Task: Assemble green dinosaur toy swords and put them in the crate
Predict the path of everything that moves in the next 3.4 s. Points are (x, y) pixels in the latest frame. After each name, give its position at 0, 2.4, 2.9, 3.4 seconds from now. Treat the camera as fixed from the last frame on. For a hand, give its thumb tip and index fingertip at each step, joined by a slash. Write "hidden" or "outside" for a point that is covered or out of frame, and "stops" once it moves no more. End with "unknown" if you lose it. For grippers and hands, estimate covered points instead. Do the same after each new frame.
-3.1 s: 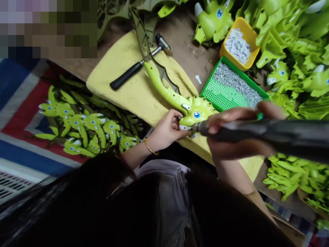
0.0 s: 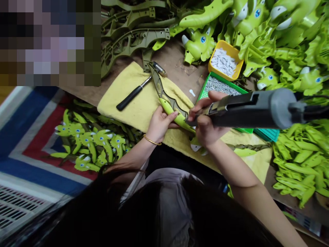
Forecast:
green dinosaur toy sword: (193, 130) (198, 145) (83, 142) (122, 120)
left hand: (181, 113)/(172, 106) (188, 144)/(189, 127) (74, 163)/(59, 146) (123, 143)/(118, 135)

